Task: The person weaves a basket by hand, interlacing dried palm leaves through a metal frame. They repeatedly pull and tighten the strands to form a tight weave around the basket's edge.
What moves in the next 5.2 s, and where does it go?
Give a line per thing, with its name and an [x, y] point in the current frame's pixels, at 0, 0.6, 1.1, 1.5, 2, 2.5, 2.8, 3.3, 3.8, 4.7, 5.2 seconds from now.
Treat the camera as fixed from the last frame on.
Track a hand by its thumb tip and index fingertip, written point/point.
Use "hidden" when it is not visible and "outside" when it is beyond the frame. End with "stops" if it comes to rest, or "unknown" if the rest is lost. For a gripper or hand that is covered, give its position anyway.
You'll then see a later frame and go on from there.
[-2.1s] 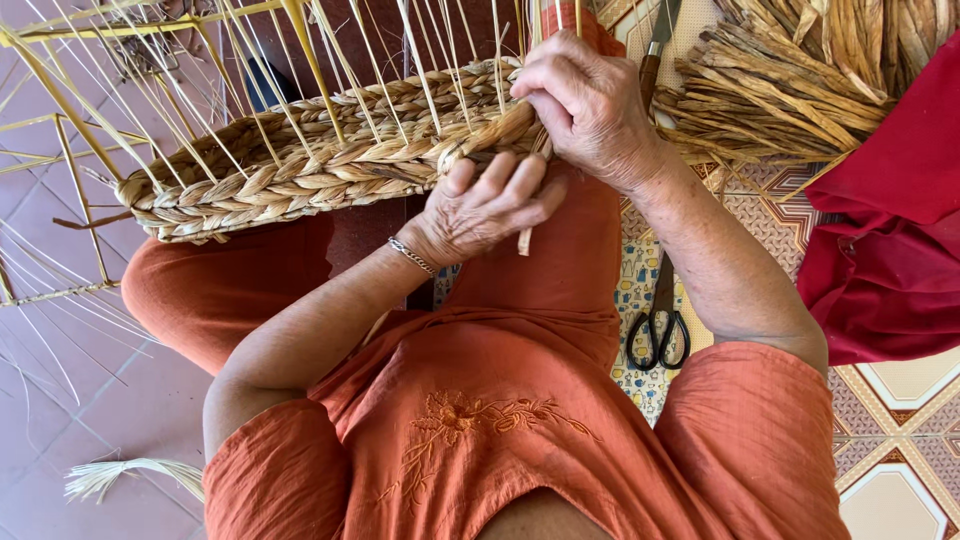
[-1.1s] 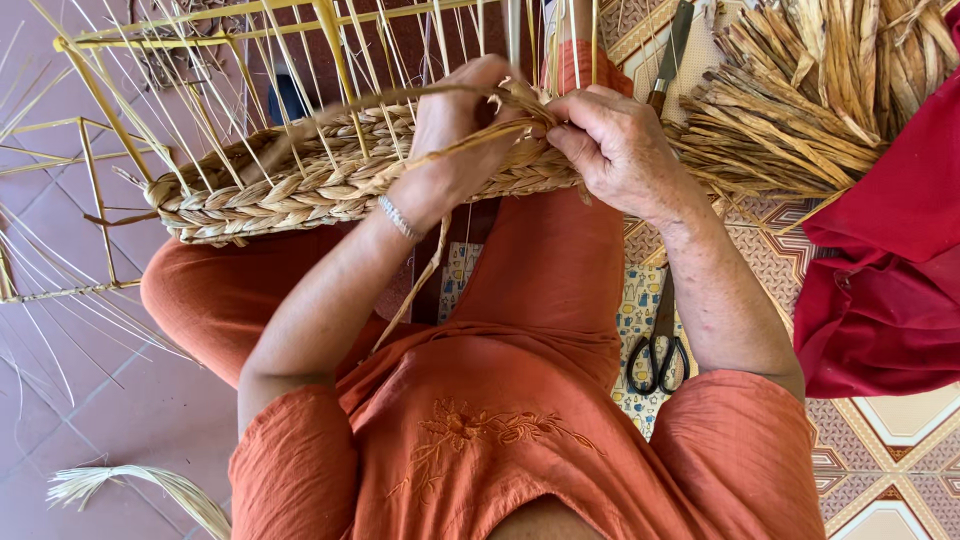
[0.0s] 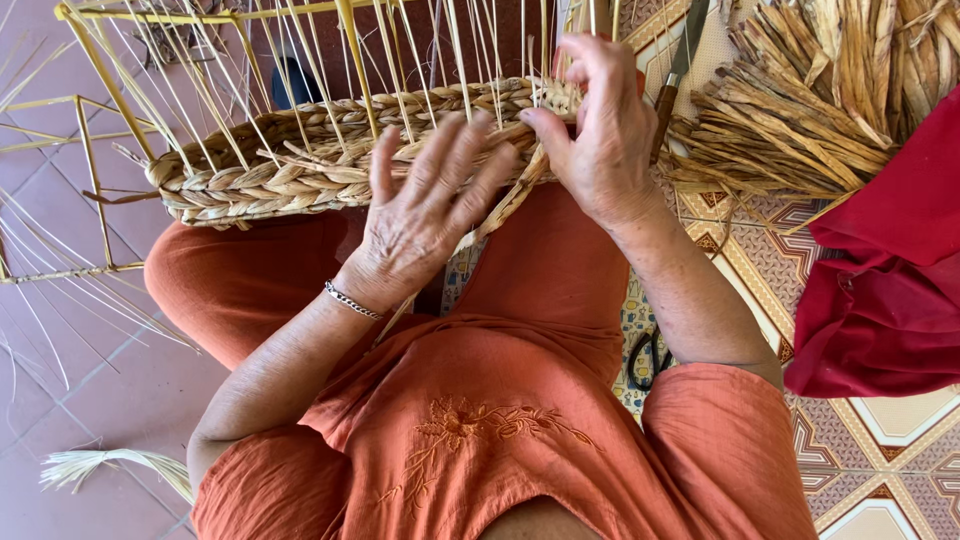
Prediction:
woven basket on metal frame: [367, 153] [370, 151] [375, 149] [372, 156] [375, 155] [372, 154] [392, 154] [379, 151] [383, 156] [384, 149] [420, 165]
long dried palm weaving strand: [495, 218] [318, 107] [316, 203] [288, 100] [279, 195] [294, 188] [259, 181] [264, 251] [505, 302] [461, 290] [480, 273]
left hand: [486, 207]/[502, 154] [470, 144]/[469, 106] [458, 116]/[477, 130] [457, 170]/[438, 124] [429, 192]/[417, 173] [453, 190]/[461, 177] [387, 118]/[403, 97] [480, 91]/[469, 70] [447, 189]/[478, 212] [450, 170]/[453, 151] [446, 165]/[439, 138]
right hand: [529, 101]/[558, 67] [531, 134]/[529, 118] [527, 114]/[525, 108] [511, 139]/[511, 136] [506, 105]/[527, 98] [508, 163]/[491, 134] [493, 141]/[493, 130] [513, 133]/[517, 125] [490, 122]/[499, 113] [483, 136]/[501, 146] [474, 116]/[488, 119]

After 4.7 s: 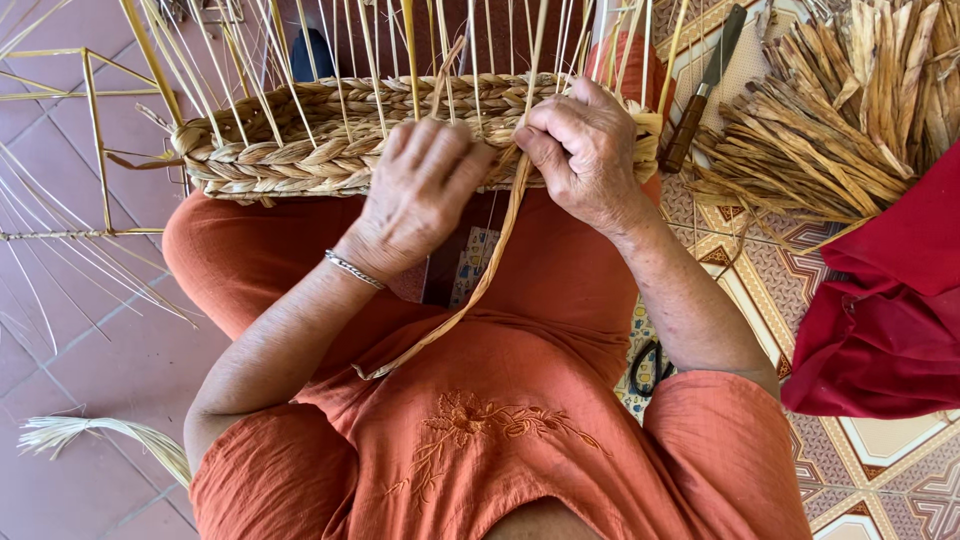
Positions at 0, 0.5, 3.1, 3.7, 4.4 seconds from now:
woven basket on metal frame: [413, 135] [451, 155] [425, 137] [409, 120] [417, 115]
long dried palm weaving strand: [480, 285] [498, 269] [486, 251] [497, 250] [478, 253]
left hand: [477, 162]/[483, 143] [475, 157]/[471, 129] [179, 72]/[155, 56] [517, 102]/[512, 86] [522, 183]/[536, 141]
right hand: [516, 131]/[532, 141] [508, 109]/[521, 113] [545, 90]/[557, 88] [552, 115]/[569, 103] [528, 52]/[526, 34]

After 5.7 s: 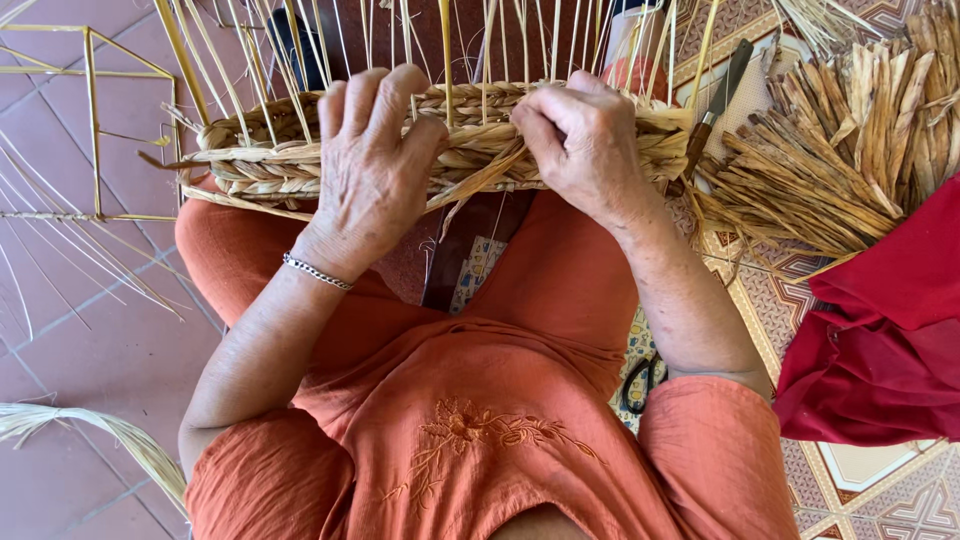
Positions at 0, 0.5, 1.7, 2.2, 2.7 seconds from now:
woven basket on metal frame: [435, 143] [435, 137] [503, 150] [449, 151] [413, 154]
long dried palm weaving strand: [442, 198] [418, 193] [418, 193] [418, 193] [414, 202]
loose dried palm leaf strip: hidden hidden [732, 170] [382, 209] hidden
left hand: [436, 136]/[423, 141] [396, 137]/[377, 151] [489, 183]/[482, 170] [250, 146]/[308, 149] [276, 118]/[253, 98]
right hand: [516, 105]/[524, 118] [636, 108]/[645, 100] [720, 215]/[718, 219] [515, 275]/[514, 249] [520, 112]/[525, 102]

